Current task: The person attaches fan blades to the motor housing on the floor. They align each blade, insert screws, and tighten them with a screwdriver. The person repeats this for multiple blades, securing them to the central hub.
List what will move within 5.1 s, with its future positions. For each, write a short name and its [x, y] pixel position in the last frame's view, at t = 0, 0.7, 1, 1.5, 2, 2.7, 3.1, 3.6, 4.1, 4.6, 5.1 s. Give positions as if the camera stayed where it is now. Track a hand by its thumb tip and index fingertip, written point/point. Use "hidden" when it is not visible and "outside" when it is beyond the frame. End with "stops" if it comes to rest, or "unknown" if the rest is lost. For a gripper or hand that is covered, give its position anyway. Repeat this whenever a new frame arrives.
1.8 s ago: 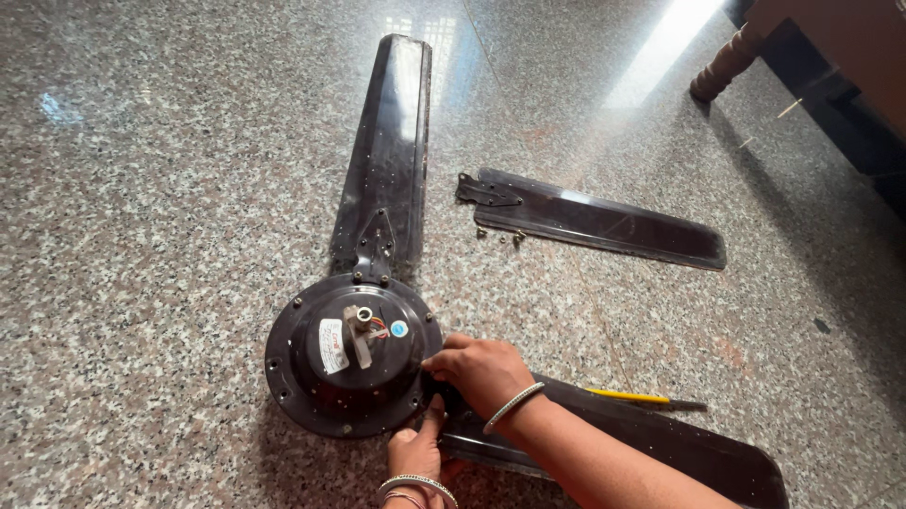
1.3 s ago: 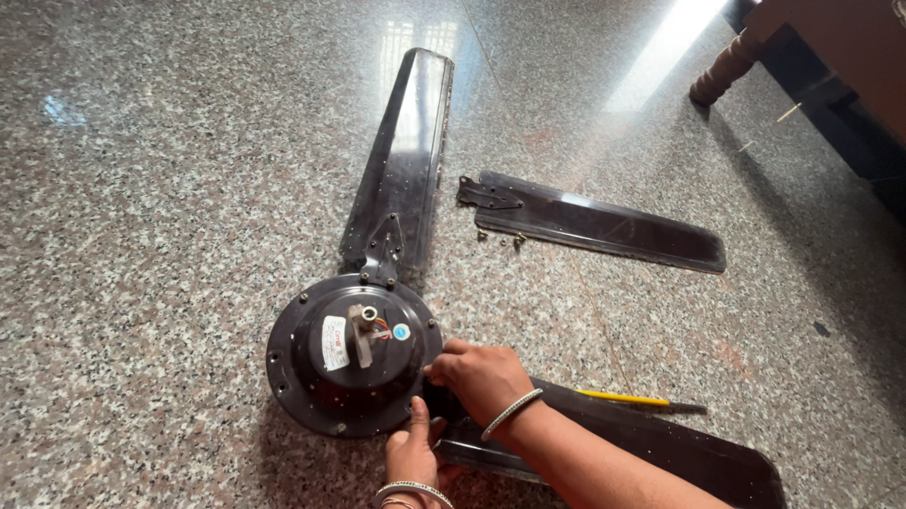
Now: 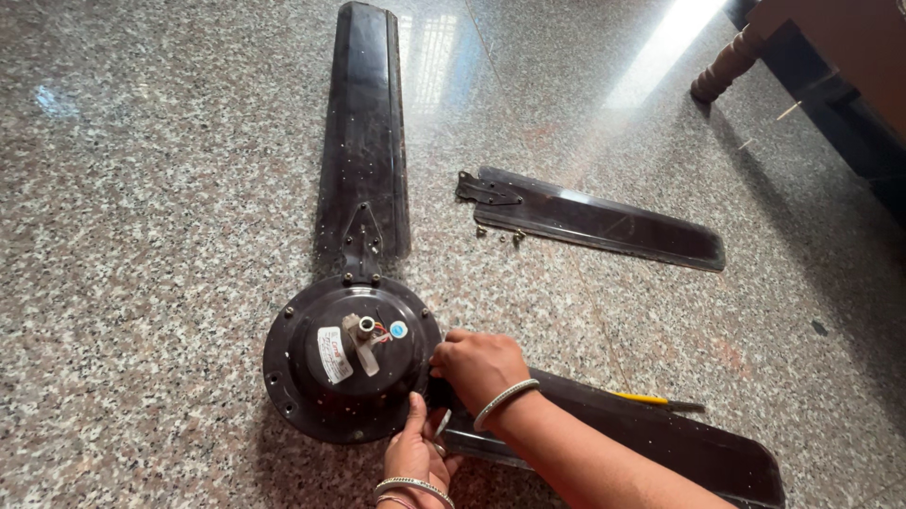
dark brown fan blade: [612, 433] [614, 429] [613, 430] [612, 425] [613, 436] [611, 448] [606, 459] [603, 461] [599, 466] [585, 465] [584, 466]
left hand: [413, 396]/[435, 409] [419, 391]/[437, 407] [420, 391]/[436, 399] [420, 392]/[441, 401] [416, 391]/[439, 397] [405, 394]/[430, 390] [406, 393]/[434, 384] [422, 384]/[428, 390] [423, 386]/[432, 394] [425, 386]/[433, 402] [427, 388]/[419, 386]
right hand: [436, 370]/[444, 366] [429, 369]/[444, 365] [427, 366]/[439, 364] [478, 476]/[474, 351] [485, 469]/[465, 362] [483, 476]/[465, 366] [473, 484]/[465, 369] [470, 487]/[461, 372] [464, 494]/[459, 372] [434, 380]/[429, 365] [435, 368]/[444, 366]

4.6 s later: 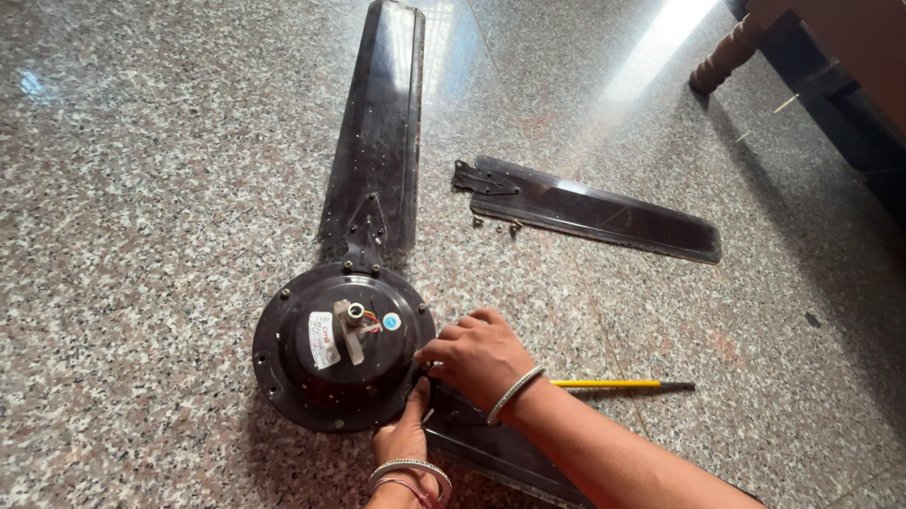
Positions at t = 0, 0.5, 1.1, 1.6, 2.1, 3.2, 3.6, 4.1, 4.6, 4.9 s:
screwdriver with green handle and yellow shaft: [580, 383] [580, 383] [580, 383] [580, 383] [577, 381] [597, 183] [562, 192] [544, 194] [537, 209] [550, 210]
left hand: [421, 380]/[428, 396] [422, 382]/[414, 380] [424, 384]/[414, 381] [421, 383]/[416, 380] [422, 382]/[422, 385] [418, 382]/[421, 392] [418, 383]/[418, 388] [418, 382]/[419, 390] [417, 380]/[414, 381] [415, 377]/[414, 382]
right hand: [429, 374]/[425, 359] [430, 362]/[440, 360] [432, 365]/[441, 357] [429, 375]/[424, 352] [543, 380]/[538, 370] [586, 200]/[594, 181] [551, 210]/[555, 191] [533, 219]/[524, 196] [523, 234]/[510, 209] [531, 235]/[520, 208]

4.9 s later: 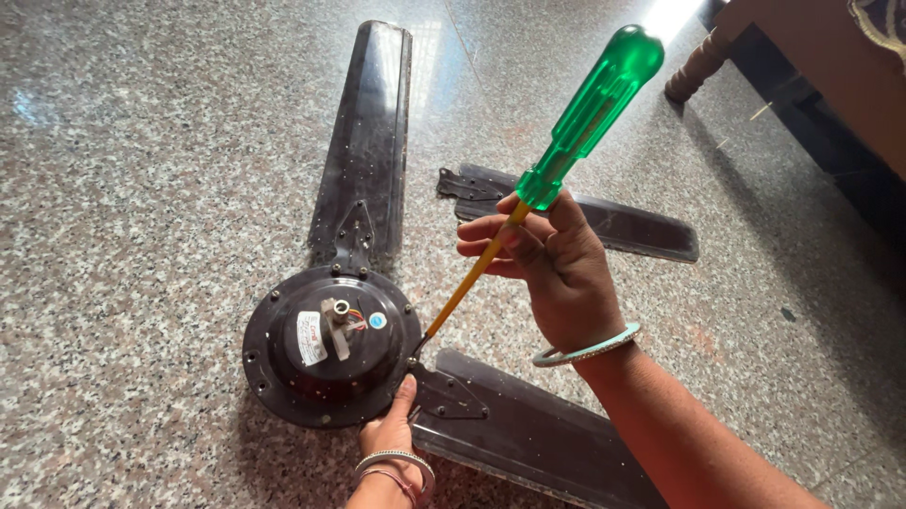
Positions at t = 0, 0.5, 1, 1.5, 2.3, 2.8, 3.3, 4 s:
dark brown fan blade: [559, 444] [563, 446] [565, 447] [563, 450] [562, 451] [570, 455] [582, 452] [582, 452]
screwdriver with green handle and yellow shaft: [524, 208] [527, 225] [510, 237] [475, 227] [460, 217] [463, 222] [473, 224] [468, 214]
left hand: [407, 380]/[406, 385] [407, 377]/[411, 386] [407, 376]/[413, 388] [408, 378]/[411, 384] [408, 379]/[411, 388] [406, 385]/[406, 404] [391, 422]/[374, 359] [419, 413]/[368, 306]
right hand: [511, 234]/[501, 210] [506, 243]/[496, 216] [493, 249]/[481, 224] [439, 301]/[435, 282] [420, 316]/[432, 298] [419, 322]/[428, 306] [418, 324]/[427, 310] [420, 318]/[430, 300]

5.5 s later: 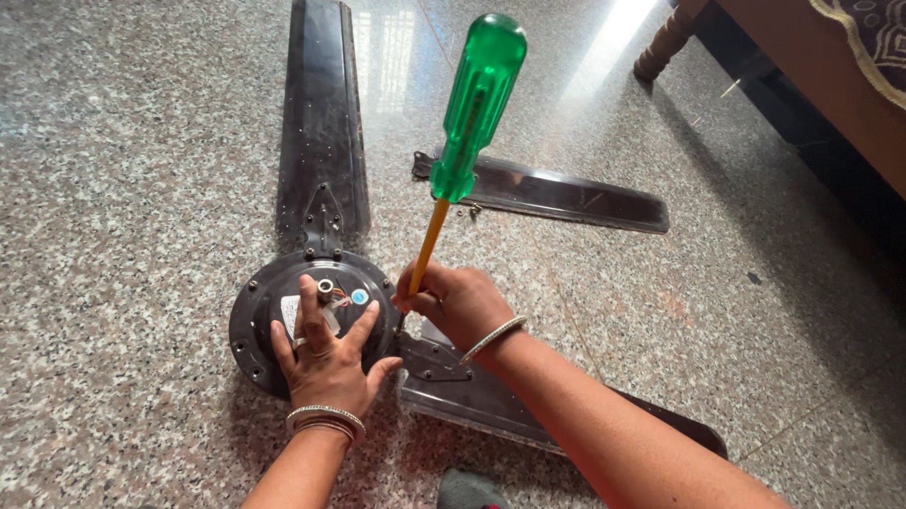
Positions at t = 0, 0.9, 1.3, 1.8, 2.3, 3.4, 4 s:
screwdriver with green handle and yellow shaft: [443, 201] [456, 219] [448, 217] [482, 197] [429, 200] [487, 200] [461, 186]
right hand: [404, 300]/[404, 291] [401, 305]/[413, 293] [395, 303]/[413, 289] [408, 297]/[410, 290] [401, 299]/[404, 289] [404, 304]/[426, 293] [411, 300]/[406, 293]

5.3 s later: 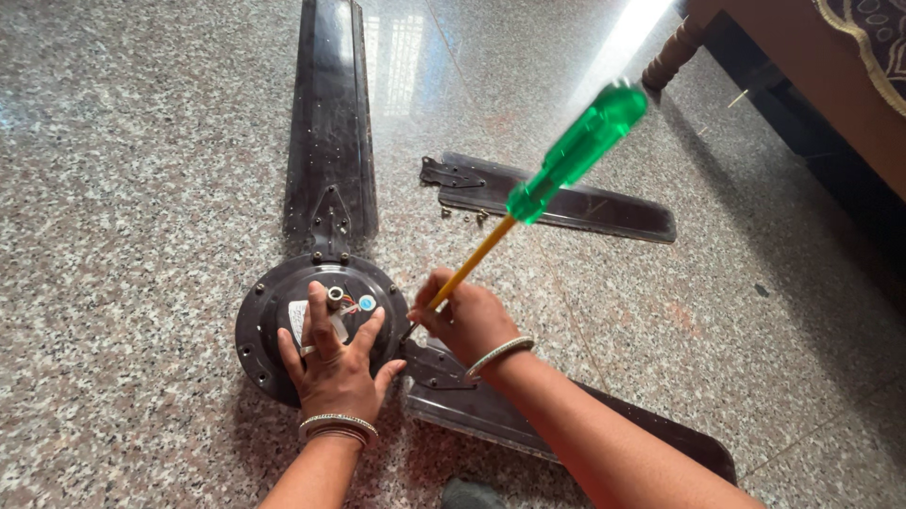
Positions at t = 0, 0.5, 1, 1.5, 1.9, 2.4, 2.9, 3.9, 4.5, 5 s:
screwdriver with green handle and yellow shaft: [514, 218] [457, 198] [454, 203] [493, 206] [485, 209] [473, 210] [483, 214] [484, 197] [468, 204] [505, 212]
right hand: [416, 315]/[427, 306] [413, 308]/[414, 300] [404, 314]/[413, 300] [414, 313]/[429, 306] [414, 312]/[412, 299] [410, 314]/[425, 304] [416, 319]/[412, 305] [426, 308]/[411, 297] [406, 312]/[428, 301] [418, 313]/[416, 301]

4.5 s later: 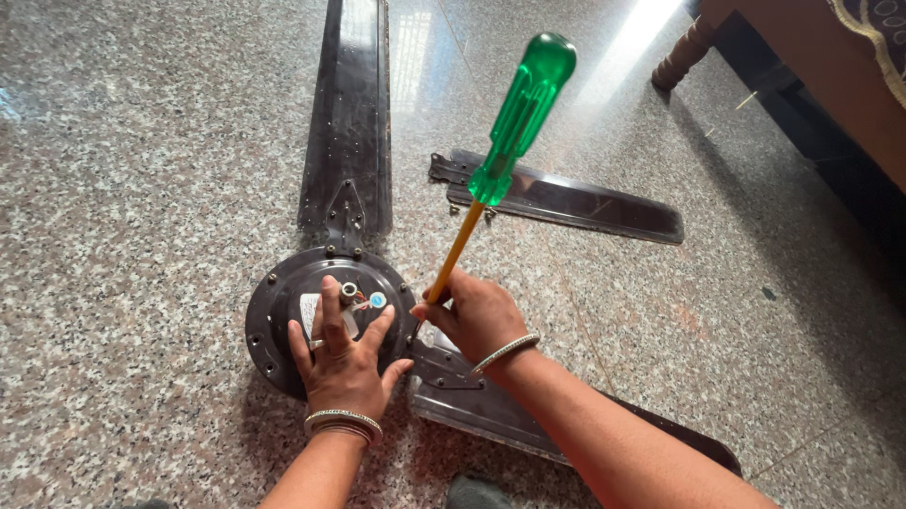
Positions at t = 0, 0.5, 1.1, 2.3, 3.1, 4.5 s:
screwdriver with green handle and yellow shaft: [478, 202] [515, 211] [462, 217] [531, 194] [520, 209] [502, 218]
right hand: [415, 310]/[436, 299] [426, 310]/[425, 299] [411, 313]/[415, 305] [436, 311]/[437, 302] [431, 311]/[439, 301] [435, 309]/[428, 301]

